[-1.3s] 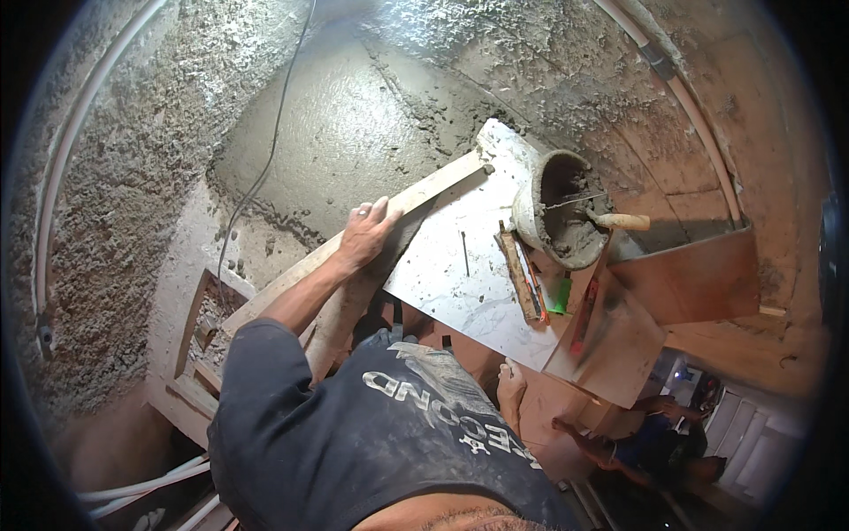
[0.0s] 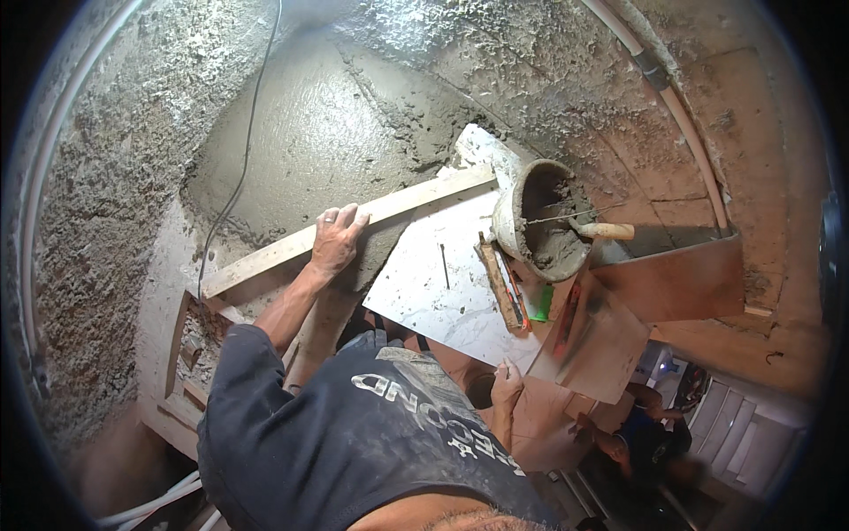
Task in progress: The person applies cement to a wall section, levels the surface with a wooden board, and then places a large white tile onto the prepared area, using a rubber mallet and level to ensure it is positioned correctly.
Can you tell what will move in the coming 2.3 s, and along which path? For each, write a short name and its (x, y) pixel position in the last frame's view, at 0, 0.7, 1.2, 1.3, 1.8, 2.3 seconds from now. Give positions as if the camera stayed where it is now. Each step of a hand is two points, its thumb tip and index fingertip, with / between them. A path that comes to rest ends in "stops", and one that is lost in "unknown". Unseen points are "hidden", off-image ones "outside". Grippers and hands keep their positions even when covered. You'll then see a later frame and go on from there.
long wooden screed board: (348, 223) (344, 219) (344, 203) (345, 191) (342, 206) (318, 213)
left hand: (353, 233)/(367, 215) (351, 224)/(366, 208) (354, 209)/(369, 191) (359, 197)/(373, 180) (387, 191)/(400, 177) (355, 198)/(370, 182)
right hand: (503, 366)/(502, 361) (505, 359)/(506, 353) (498, 370)/(500, 365) (500, 360)/(502, 354) (527, 375)/(528, 368) (512, 390)/(513, 384)

